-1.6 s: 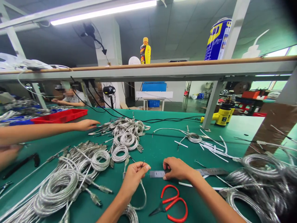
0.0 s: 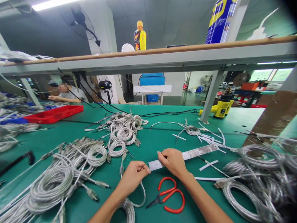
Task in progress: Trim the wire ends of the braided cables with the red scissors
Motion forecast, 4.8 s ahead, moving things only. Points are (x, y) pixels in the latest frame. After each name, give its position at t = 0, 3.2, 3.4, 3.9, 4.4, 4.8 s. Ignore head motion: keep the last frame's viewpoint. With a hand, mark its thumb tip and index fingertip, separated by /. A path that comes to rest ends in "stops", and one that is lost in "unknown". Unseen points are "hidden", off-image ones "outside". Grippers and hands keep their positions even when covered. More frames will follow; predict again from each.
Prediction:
steel ruler: (185, 156) (184, 165) stops
left hand: (151, 169)/(150, 175) (150, 165)/(147, 169) (148, 164)/(144, 165) (150, 165)/(151, 172) (142, 159)/(144, 162) (141, 158)/(144, 161)
right hand: (159, 151)/(164, 163) (188, 134)/(187, 134) (158, 148)/(156, 157) (146, 162)/(144, 164) (141, 164)/(140, 177) (139, 169)/(140, 176)

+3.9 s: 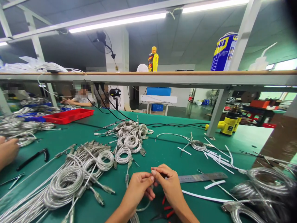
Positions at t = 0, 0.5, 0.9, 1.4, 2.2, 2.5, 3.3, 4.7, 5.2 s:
red-handled scissors: (167, 209) (167, 209) (167, 209) (167, 209) (167, 208) (168, 207) (165, 181) (163, 187) (175, 204)
left hand: (157, 175)/(157, 182) (150, 168)/(151, 171) (149, 167)/(151, 170) (148, 166)/(150, 163) (149, 165)/(151, 164) (147, 165)/(152, 166) (151, 166)/(153, 171) (152, 168)/(154, 174) (148, 165)/(148, 170)
right hand: (153, 171)/(151, 173) (149, 173)/(146, 186) (146, 177)/(146, 185) (145, 179)/(145, 186) (180, 213)/(167, 207) (178, 202)/(166, 200) (159, 179)/(163, 182) (153, 180)/(163, 190) (173, 203)/(176, 200)

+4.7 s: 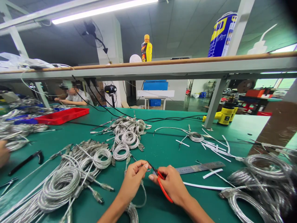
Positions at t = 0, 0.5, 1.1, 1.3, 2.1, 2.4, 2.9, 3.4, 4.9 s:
red-handled scissors: (161, 181) (174, 196) (173, 202) stops
left hand: (149, 163)/(151, 169) (145, 161)/(146, 165) (153, 167)/(153, 174) (152, 168)/(151, 175) (156, 174)/(155, 182) (156, 177)/(156, 184) (156, 178)/(156, 185) (156, 179)/(156, 185) (155, 173)/(155, 180)
right hand: (152, 174)/(162, 183) (172, 196)/(175, 193) (171, 180)/(168, 170) (163, 171)/(168, 172) (165, 156)/(170, 168) (164, 156)/(171, 170) (164, 156)/(171, 170) (163, 157)/(172, 171) (166, 156)/(171, 169)

